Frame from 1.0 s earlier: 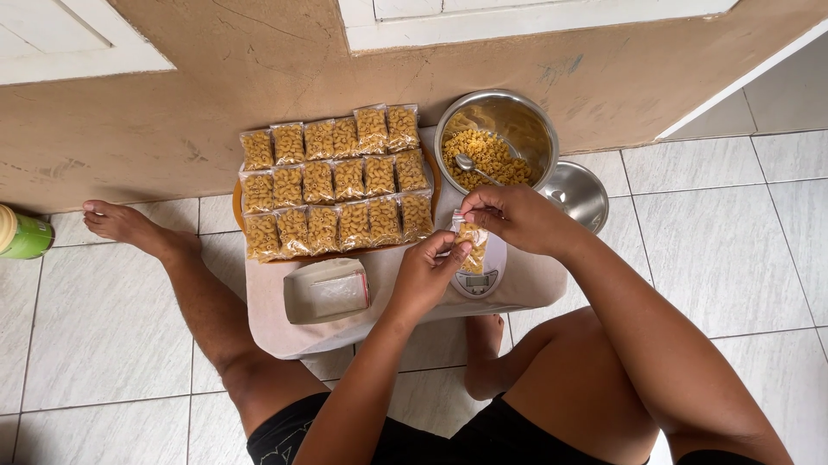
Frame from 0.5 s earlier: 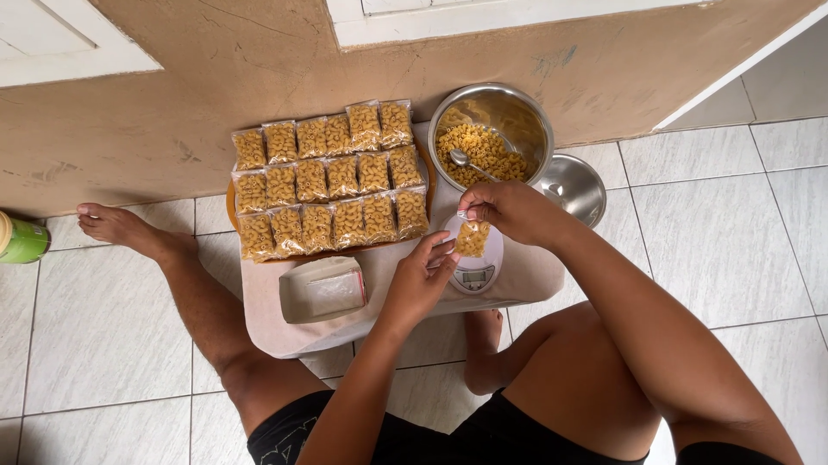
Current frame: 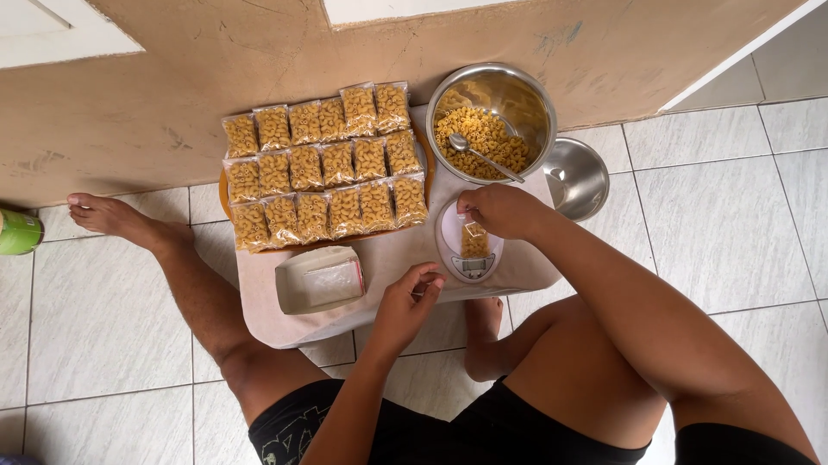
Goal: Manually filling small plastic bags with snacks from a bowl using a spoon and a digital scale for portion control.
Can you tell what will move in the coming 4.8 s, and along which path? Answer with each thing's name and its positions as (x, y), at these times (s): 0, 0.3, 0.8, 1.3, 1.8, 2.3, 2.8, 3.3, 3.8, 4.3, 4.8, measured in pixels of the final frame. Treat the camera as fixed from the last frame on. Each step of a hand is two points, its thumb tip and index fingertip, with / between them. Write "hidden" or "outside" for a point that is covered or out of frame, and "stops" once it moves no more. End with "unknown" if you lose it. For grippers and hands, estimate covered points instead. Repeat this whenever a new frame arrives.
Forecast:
small clear bag of yellow snacks: (474, 238) (472, 232) (472, 232) (472, 236) (469, 232) (442, 245) (432, 227) (432, 230) (434, 221) (434, 214) (431, 209)
left hand: (437, 281)/(438, 267) (430, 286)/(431, 272) (430, 284)/(431, 270) (428, 285)/(429, 272) (428, 274)/(428, 259) (433, 229)/(434, 227) (415, 227)/(420, 223) (422, 226)/(424, 223) (426, 214)/(427, 209) (423, 204)/(426, 198) (434, 205)/(427, 186)
right hand: (468, 214)/(462, 215) (471, 199)/(461, 193) (472, 197)/(464, 190) (480, 212)/(462, 203) (473, 211)/(471, 209) (442, 230)/(443, 226) (459, 210)/(455, 210) (452, 213)/(452, 214) (444, 209)/(445, 206) (437, 201)/(438, 197) (438, 186)/(432, 180)

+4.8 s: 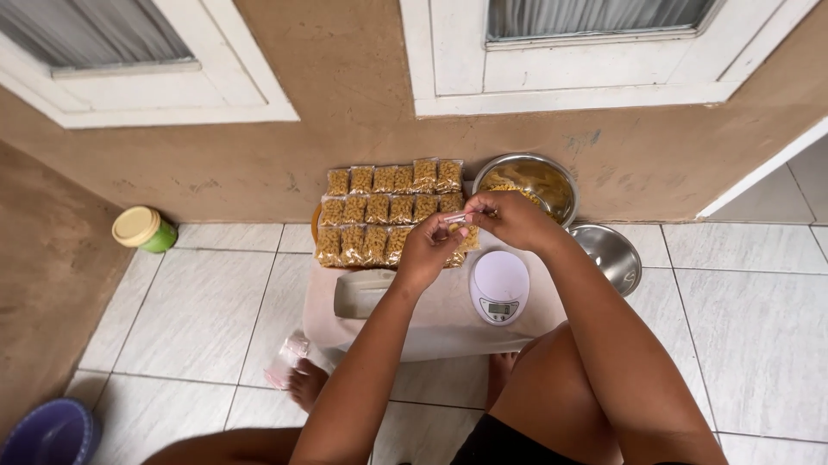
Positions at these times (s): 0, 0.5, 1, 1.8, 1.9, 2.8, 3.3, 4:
small clear bag of yellow snacks: (462, 231) (450, 215) (446, 221) (447, 221) (447, 221) (444, 217) (433, 210) (411, 172)
left hand: (465, 232)/(463, 219) (452, 229)/(441, 197) (448, 229)/(440, 193) (438, 206)/(451, 209) (437, 206)/(449, 211) (448, 220)/(439, 229) (432, 193)/(434, 212) (412, 181)/(412, 159)
right hand: (471, 218)/(467, 215) (467, 195)/(460, 184) (461, 205)/(453, 203) (467, 203)/(462, 192) (462, 210)/(462, 192) (459, 220)/(460, 187) (454, 229)/(453, 202) (457, 225)/(458, 189)

